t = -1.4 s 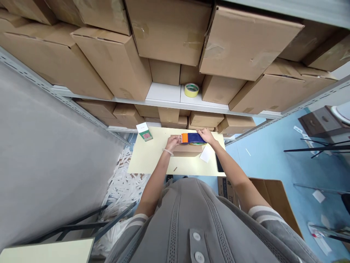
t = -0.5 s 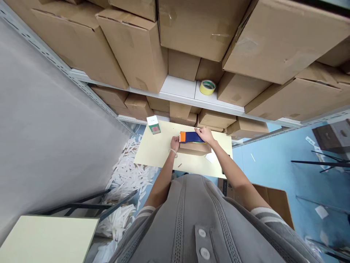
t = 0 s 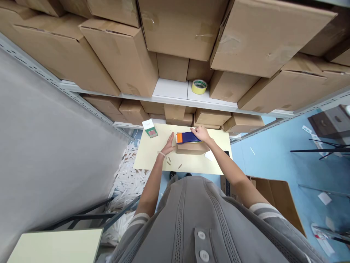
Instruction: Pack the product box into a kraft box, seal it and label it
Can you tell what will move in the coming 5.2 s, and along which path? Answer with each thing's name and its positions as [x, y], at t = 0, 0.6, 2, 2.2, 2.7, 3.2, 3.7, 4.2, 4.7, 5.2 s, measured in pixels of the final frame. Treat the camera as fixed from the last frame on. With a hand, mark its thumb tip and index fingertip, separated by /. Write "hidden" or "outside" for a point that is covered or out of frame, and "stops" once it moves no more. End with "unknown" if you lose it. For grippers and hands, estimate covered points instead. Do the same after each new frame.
small kraft box: [192, 148] [193, 147] [196, 142] [195, 142] [196, 141] [194, 140] [193, 140] [194, 140] [193, 139] [195, 144]
orange and blue tape dispenser: [189, 137] [189, 137] [220, 147] [216, 158] [211, 113] [177, 89] [179, 90] stops
left hand: [178, 146]/[176, 133] [185, 151]/[184, 133] [184, 151]/[185, 132] [185, 150]/[185, 132] [185, 150]/[185, 132] [185, 151]/[184, 132] [184, 150]/[183, 132] [185, 150]/[184, 132] [190, 147]/[178, 132] [171, 140]/[178, 141]
right hand: [190, 128]/[195, 137] [189, 128]/[195, 136] [221, 139]/[222, 142] [222, 149]/[222, 153] [227, 108]/[223, 117] [178, 85]/[182, 91] [188, 88]/[188, 88] [211, 137]/[208, 139] [210, 139]/[206, 142] [216, 144]/[208, 144]

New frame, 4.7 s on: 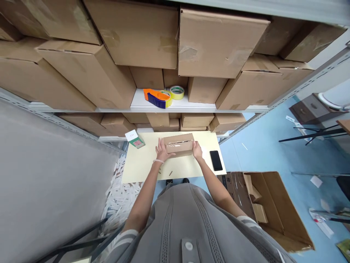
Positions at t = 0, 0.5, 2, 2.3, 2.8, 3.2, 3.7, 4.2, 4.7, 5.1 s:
small kraft box: [178, 145] [180, 149] [177, 155] [174, 155] [143, 182] [106, 259] outside outside outside outside
left hand: [176, 153]/[163, 139] [155, 148]/[163, 149] [148, 156]/[155, 154] [141, 160]/[148, 157] [107, 211]/[112, 201] outside outside outside outside outside
right hand: [194, 142]/[192, 145] [200, 147]/[194, 147] [205, 150]/[198, 149] [200, 149]/[193, 148] [169, 156]/[160, 157] [129, 203]/[119, 208] outside outside outside outside

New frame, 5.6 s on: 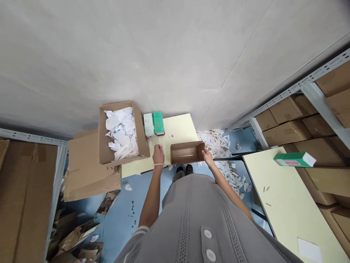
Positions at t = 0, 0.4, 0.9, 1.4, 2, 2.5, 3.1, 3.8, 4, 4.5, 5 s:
small kraft box: [188, 153] [187, 152] [184, 155] [184, 156] [185, 155] [184, 157] [182, 158] [222, 161] [252, 179] outside outside
white paper filler scrap: [160, 147] [183, 153] [179, 155] [179, 155] [179, 155] [181, 158] [179, 158] [205, 156] [222, 166] [287, 208] [311, 207]
white paper filler scrap: hidden hidden hidden hidden [169, 144] [179, 154] [178, 153] [206, 151] [223, 162] [288, 203] [314, 205]
left hand: [160, 148]/[161, 147] [177, 154]/[177, 153] [134, 143]/[132, 141] unknown
right hand: [202, 150]/[200, 148] [200, 148]/[199, 147] [199, 149]/[197, 148] [199, 150]/[197, 148] [199, 150]/[197, 147] [199, 150]/[197, 148] [197, 154]/[197, 151] [231, 165]/[229, 157] [253, 180]/[248, 170] [338, 244]/[321, 228] outside/[341, 234]

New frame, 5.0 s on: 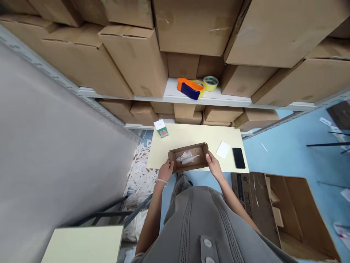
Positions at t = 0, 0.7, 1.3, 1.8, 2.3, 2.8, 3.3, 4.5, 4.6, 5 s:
small kraft box: [189, 158] [213, 139] [213, 138] [217, 140] [220, 138] [220, 138] [220, 138] [207, 145] [208, 146] [205, 147]
green and white product box: [161, 129] [161, 129] [161, 129] [164, 129] [162, 132] [198, 134] [206, 140] [204, 149] stops
white paper filler scrap: [187, 159] [200, 147] [199, 147] [200, 147] [201, 145] hidden hidden hidden hidden hidden
white paper filler scrap: [186, 155] [199, 144] [199, 144] [200, 144] [201, 142] hidden hidden hidden hidden hidden
left hand: [173, 162]/[173, 163] [189, 148]/[188, 146] [191, 144]/[187, 142] [167, 131]/[167, 123] [165, 134]/[160, 131] [192, 136]/[185, 130] [199, 138]/[190, 132] [197, 146]/[194, 139] [195, 146]/[193, 139] [191, 149]/[184, 141]
right hand: [207, 154]/[206, 149] [219, 144]/[216, 144] [218, 142]/[216, 141] [222, 143]/[220, 141] [226, 146]/[227, 143] [216, 131]/[212, 125] [219, 138]/[219, 139] [217, 141]/[218, 136] [220, 141]/[220, 136] [222, 149]/[225, 144]

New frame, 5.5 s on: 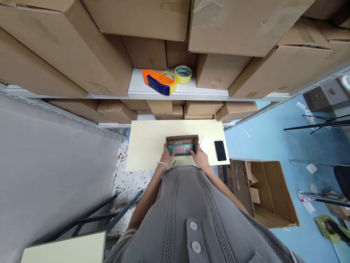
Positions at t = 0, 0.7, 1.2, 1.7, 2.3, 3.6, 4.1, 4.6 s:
left hand: [176, 150]/[167, 142] [177, 150]/[168, 142] [176, 162]/[173, 151] [178, 160]/[174, 151] [176, 156]/[174, 149] [172, 150]/[162, 142] [171, 149]/[165, 143] [171, 148]/[166, 142]
right hand: [192, 151]/[198, 143] [187, 148]/[190, 147] [188, 149]/[190, 147] [197, 154]/[198, 143] [195, 149]/[193, 146] [194, 147]/[202, 134] [186, 154]/[181, 137] [187, 151]/[182, 140]

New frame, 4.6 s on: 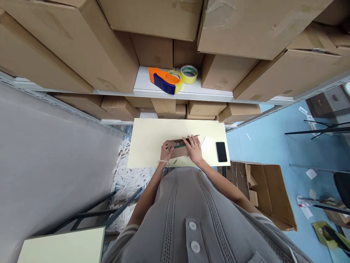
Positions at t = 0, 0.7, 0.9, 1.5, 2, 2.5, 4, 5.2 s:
orange and blue tape dispenser: [165, 81] [165, 81] [165, 81] [165, 81] [161, 78] [189, 118] [193, 135] [179, 137]
left hand: [173, 147]/[168, 141] [176, 152]/[169, 140] [182, 153]/[184, 142] [179, 147]/[185, 138] [179, 147]/[185, 139] [178, 148]/[185, 139] [182, 136]/[182, 136] [170, 142]/[165, 136]
right hand: [188, 151]/[184, 140] [191, 151]/[185, 144] [190, 151]/[185, 144] [185, 121]/[182, 115] [157, 81]/[163, 79] [191, 104]/[192, 116] [198, 127]/[199, 136] [182, 129]/[186, 136]

